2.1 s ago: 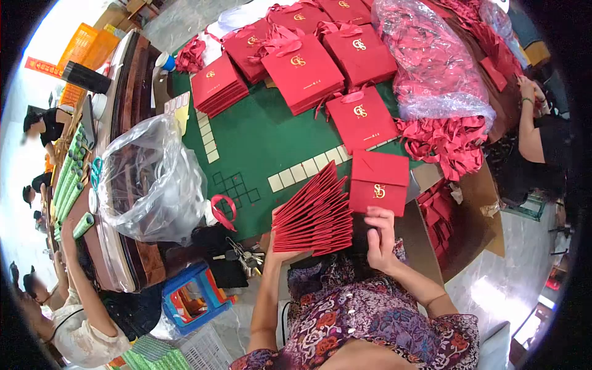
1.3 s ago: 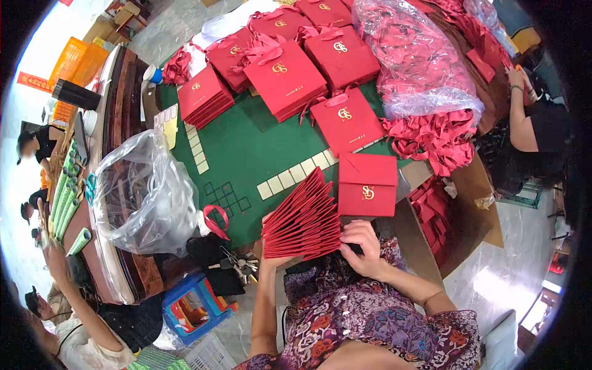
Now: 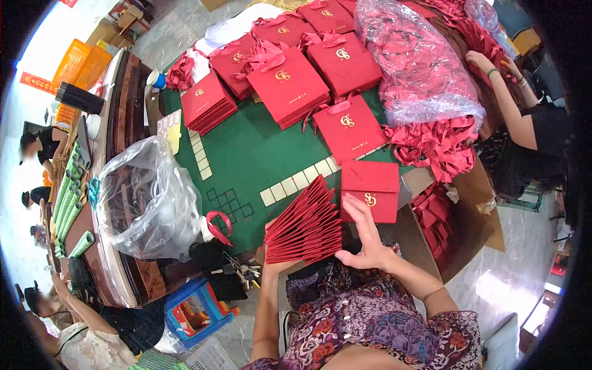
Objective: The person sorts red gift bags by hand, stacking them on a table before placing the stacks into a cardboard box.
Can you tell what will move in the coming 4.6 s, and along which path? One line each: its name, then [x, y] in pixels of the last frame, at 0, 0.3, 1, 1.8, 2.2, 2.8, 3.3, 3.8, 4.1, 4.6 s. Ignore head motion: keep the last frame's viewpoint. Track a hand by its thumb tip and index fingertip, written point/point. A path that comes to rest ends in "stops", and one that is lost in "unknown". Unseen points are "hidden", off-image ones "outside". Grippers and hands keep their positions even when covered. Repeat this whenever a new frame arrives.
stack of red gift bags: [303, 228] [305, 229] [307, 232] [307, 238] [291, 225] [271, 235] [241, 169] [225, 139] stops
stack of red gift bags: hidden hidden hidden [325, 167] [367, 188] stops
left hand: [309, 247]/[299, 217] [311, 250]/[287, 218] [310, 254]/[286, 219] [311, 250]/[293, 229] [293, 242]/[273, 227] [250, 244]/[252, 227] [218, 183]/[208, 163] [213, 157]/[207, 154] [213, 153]/[205, 153] [241, 176]/[222, 176]
right hand: [337, 253]/[345, 205] [335, 251]/[341, 205] [331, 205]/[331, 171] [360, 171]/[364, 166] [381, 218]/[383, 215] [292, 201]/[284, 217] [264, 166]/[263, 172] [230, 143]/[243, 143] [237, 161]/[261, 142] [403, 188]/[413, 173]

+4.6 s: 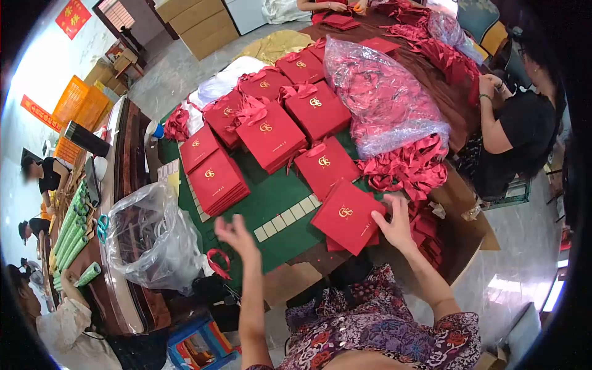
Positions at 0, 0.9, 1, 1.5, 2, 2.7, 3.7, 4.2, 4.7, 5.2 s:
stack of red gift bags: [348, 216] [306, 241] [300, 246] [278, 260] [287, 274] [284, 252] [296, 247] [295, 248] [293, 249] [273, 249]
stack of folded red gift bags: [338, 244] [347, 221] [344, 224] [335, 234] [327, 227] [291, 232] hidden hidden hidden hidden
left hand: [236, 216]/[219, 217] [300, 257]/[296, 237] [292, 257]/[284, 236] [271, 268]/[266, 251] [270, 277]/[266, 270] [268, 261]/[252, 243] [294, 255]/[280, 244] [294, 256]/[281, 246] [297, 254]/[279, 241] [273, 250]/[264, 236]
right hand: [378, 211]/[385, 196] [362, 229]/[377, 211] [359, 224]/[375, 208] [347, 227]/[359, 211] [350, 210]/[351, 184] [323, 239]/[322, 232] [334, 231]/[314, 229] [336, 251]/[335, 239] [331, 248]/[335, 234] [411, 214]/[413, 209]

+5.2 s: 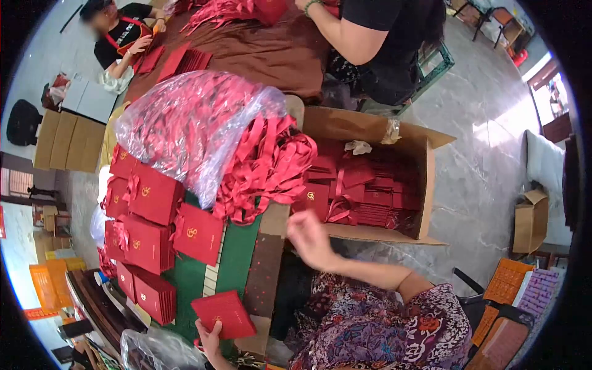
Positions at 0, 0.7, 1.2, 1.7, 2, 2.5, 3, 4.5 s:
stack of red gift bags: [224, 315] [222, 315] [222, 314] [220, 315] [221, 314] [221, 313] [222, 313] [243, 355]
bundle of red gift bags: hidden hidden hidden [316, 154] [315, 155] [329, 161] [341, 210] [245, 327]
left hand: [219, 323]/[207, 315] [216, 319]/[202, 313] [215, 320]/[202, 313] [215, 320]/[199, 313] [216, 319]/[201, 312] [215, 319]/[199, 312] [218, 321]/[204, 311] [231, 356]/[200, 340]
right hand: [290, 230]/[291, 221] [332, 165]/[341, 174] [326, 145]/[332, 161] [321, 139]/[331, 137] [321, 141]/[321, 144] [340, 151]/[338, 150] [366, 199]/[368, 180] [239, 316]/[241, 312]

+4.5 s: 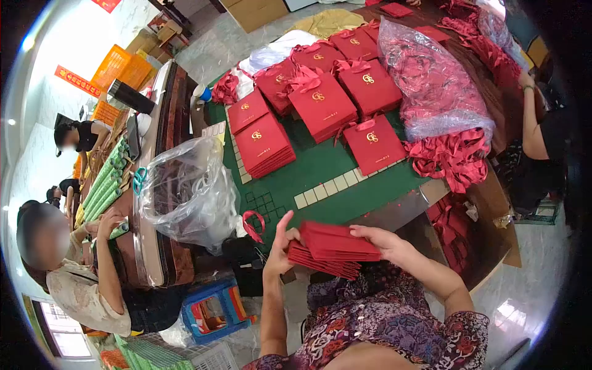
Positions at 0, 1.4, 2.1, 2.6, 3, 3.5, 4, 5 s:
stack of red gift bags: [322, 262] [321, 239] [328, 231] [328, 229] [314, 231] [302, 229] [301, 225] [326, 240]
few red gift bags: hidden hidden hidden [464, 217] [464, 217] [457, 223] [482, 237] [358, 215]
left hand: [308, 253]/[293, 215] [312, 245]/[301, 218] [335, 243]/[304, 209] [323, 237]/[308, 224] [311, 234]/[296, 220] [301, 237]/[285, 226] [300, 234]/[286, 221] [324, 234]/[318, 223]
right hand: [353, 227]/[345, 227] [338, 235]/[336, 223] [357, 224]/[342, 216] [342, 240]/[355, 210] [459, 210]/[462, 207] [464, 230]/[461, 237] [482, 237]/[481, 229] [326, 198]/[332, 199]

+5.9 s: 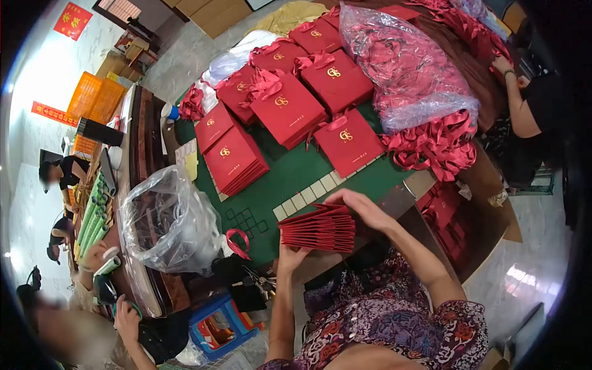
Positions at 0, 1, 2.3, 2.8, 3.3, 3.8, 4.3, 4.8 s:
stack of red gift bags: [317, 230] [310, 233] [308, 235] [309, 235] [305, 237] [281, 238] [284, 235] [287, 235]
left hand: [313, 244]/[297, 225] [311, 249]/[293, 233] [314, 251]/[290, 235] [312, 251]/[290, 236] [295, 244]/[281, 231] [281, 248]/[269, 235] [286, 247]/[272, 235] [289, 248]/[274, 236]
right hand: [344, 196]/[330, 202] [340, 244]/[344, 212] [343, 236]/[344, 209] [340, 236]/[335, 201] [344, 236]/[345, 214] [446, 227]/[448, 227] [441, 219]/[438, 222] [445, 221]/[445, 229]

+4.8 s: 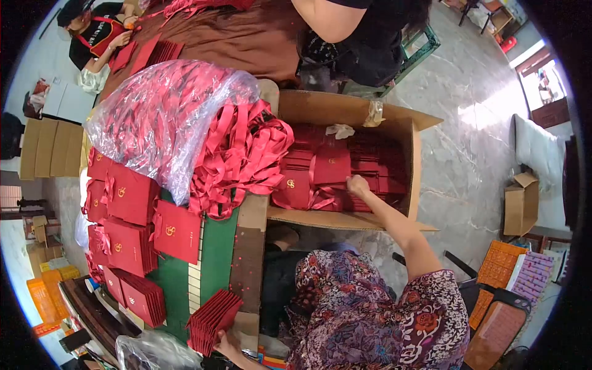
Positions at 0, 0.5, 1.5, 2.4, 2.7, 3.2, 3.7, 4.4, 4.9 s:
stack of red gift bags: [214, 321] [221, 318] [218, 321] [209, 335] [213, 330] [209, 338] [198, 327] [194, 329] [154, 334]
red gift bag: [332, 166] [353, 150] [210, 300] hidden hidden hidden hidden hidden hidden
clear plastic bag: [155, 353] [155, 353] [155, 353] [155, 353] [155, 353] [155, 353] [155, 353] [161, 369] outside
left hand: [221, 330]/[208, 327] [226, 325]/[212, 323] [222, 335]/[198, 330] [224, 329]/[209, 327] [225, 322]/[212, 319] [208, 344]/[186, 332] [187, 336]/[176, 320] [152, 347]/[159, 341] [148, 349]/[150, 337]
right hand: [343, 177]/[351, 181] [376, 170]/[376, 164] [210, 290]/[215, 290] [213, 355]/[189, 332] [228, 357]/[193, 334] [212, 337]/[193, 315] [199, 324]/[198, 307] [196, 328]/[193, 306] [159, 331]/[154, 314]

